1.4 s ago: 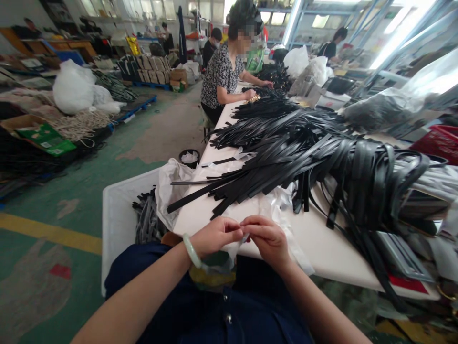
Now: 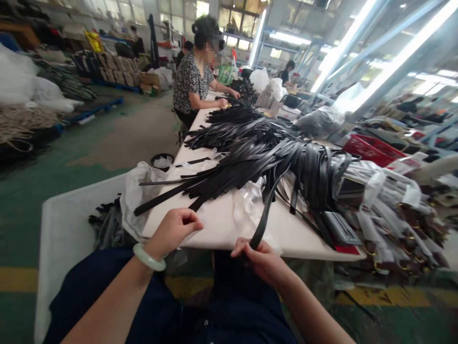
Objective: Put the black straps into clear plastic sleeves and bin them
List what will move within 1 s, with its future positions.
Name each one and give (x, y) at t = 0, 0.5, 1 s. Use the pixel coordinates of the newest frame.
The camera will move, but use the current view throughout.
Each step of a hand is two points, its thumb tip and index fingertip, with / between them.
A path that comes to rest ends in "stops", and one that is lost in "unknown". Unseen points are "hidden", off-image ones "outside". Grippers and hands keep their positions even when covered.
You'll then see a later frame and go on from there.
clear plastic sleeve: (180, 251) (166, 269) (165, 270)
black strap: (267, 208) (233, 199) (226, 200)
left hand: (205, 224)/(199, 228) (191, 242)/(188, 248) (191, 246)/(190, 250)
right hand: (246, 245)/(236, 257) (200, 225)/(203, 229) (195, 228)/(198, 232)

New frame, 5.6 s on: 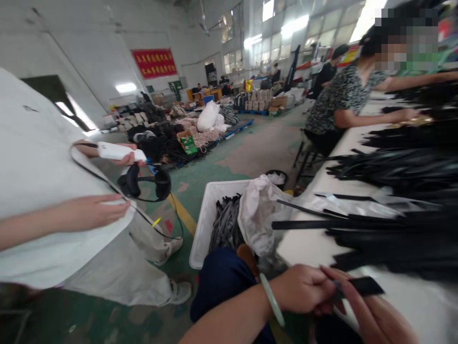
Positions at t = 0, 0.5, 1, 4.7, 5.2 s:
clear plastic sleeve: (335, 289) (396, 307) (353, 311) (233, 217) hidden
black strap: (360, 287) (404, 307) (356, 314) (234, 214) hidden
left hand: (342, 287)/(341, 313) (345, 334)/(337, 339) (308, 265)/(304, 266) unknown
right hand: (335, 286)/(323, 271) outside/(409, 259) unknown

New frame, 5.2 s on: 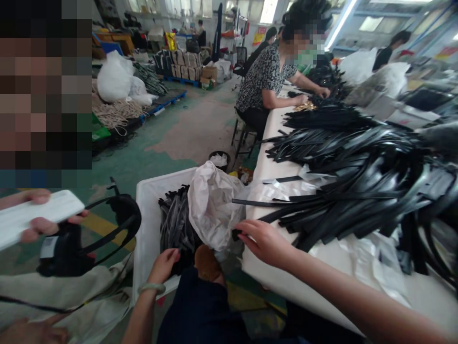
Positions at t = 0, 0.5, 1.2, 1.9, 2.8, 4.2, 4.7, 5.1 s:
clear plastic sleeve: hidden (266, 191) (247, 188) (246, 192) (194, 297) (364, 330) (343, 322) outside
black strap: hidden hidden hidden hidden hidden hidden (363, 195) (373, 256)
left hand: (180, 250)/(181, 251) (235, 202)/(233, 196) (237, 191)/(238, 195) (235, 193)/(236, 195) (169, 303)/(158, 302) (314, 317)/(322, 290) (315, 286)/(309, 262) (316, 278)/(311, 256)
right hand: (240, 234)/(232, 227) (342, 280)/(329, 258) (261, 192)/(257, 178) unknown

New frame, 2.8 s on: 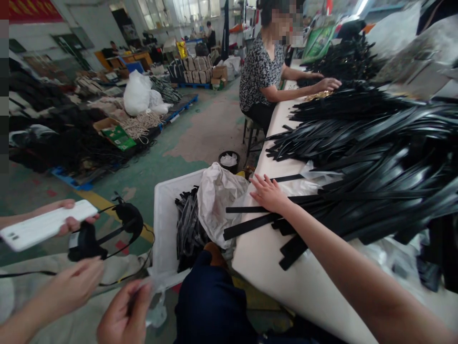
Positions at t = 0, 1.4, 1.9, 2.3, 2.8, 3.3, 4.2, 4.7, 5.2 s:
clear plastic sleeve: (166, 283) (279, 325) (261, 316) (204, 331) (197, 334) (210, 309) (205, 294) (205, 287) (210, 293)
black strap: hidden hidden (364, 197) (330, 264) (320, 269) (295, 289) (297, 281) (292, 295) (305, 314)
left hand: (150, 285)/(147, 285) (256, 311)/(267, 289) (261, 286)/(263, 264) (262, 279)/(263, 259) (261, 278)/(261, 258) (273, 284)/(282, 267) (260, 280)/(272, 272) (278, 292)/(287, 283) (290, 307)/(298, 294)
right hand: (252, 192)/(250, 179) (282, 300)/(290, 322) (370, 196)/(362, 191) (348, 257)/(340, 256) (334, 271)/(327, 273) (307, 290)/(308, 300) (306, 284)/(311, 293) (311, 291)/(315, 298) (323, 321)/(321, 318)

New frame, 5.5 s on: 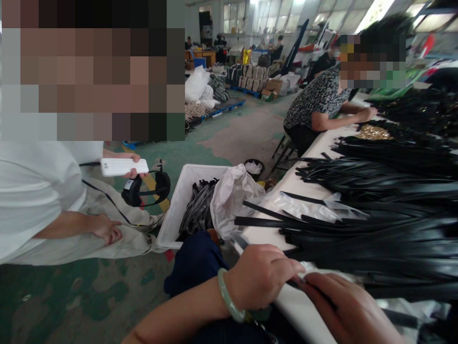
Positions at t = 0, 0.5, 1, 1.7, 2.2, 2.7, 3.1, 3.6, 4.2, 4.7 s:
clear plastic sleeve: (243, 246) (287, 285) (307, 293) (296, 284) (301, 280) (282, 274) (281, 263) (331, 271) (315, 236) (311, 260)
black strap: (304, 285) (302, 298) (323, 302) (326, 301) (322, 316) (312, 292) (319, 268) (337, 272) (315, 236) (277, 257)
left hand: (293, 275)/(302, 271) (276, 301)/(274, 285) (286, 291)/(271, 287) (306, 302)/(276, 277) (319, 323)/(294, 293) (299, 287)/(271, 271) (287, 251)/(270, 262) (275, 283)/(268, 271) (242, 248)/(249, 247) (225, 239)/(224, 251)
right hand: (311, 287)/(306, 293) (342, 321)/(326, 311) (342, 320)/(326, 279) (334, 311)/(331, 312) (311, 303)/(299, 266) (318, 301)/(319, 296) (360, 257)/(313, 232) outside/(405, 278) (280, 274)/(266, 244) (267, 259)/(265, 261)

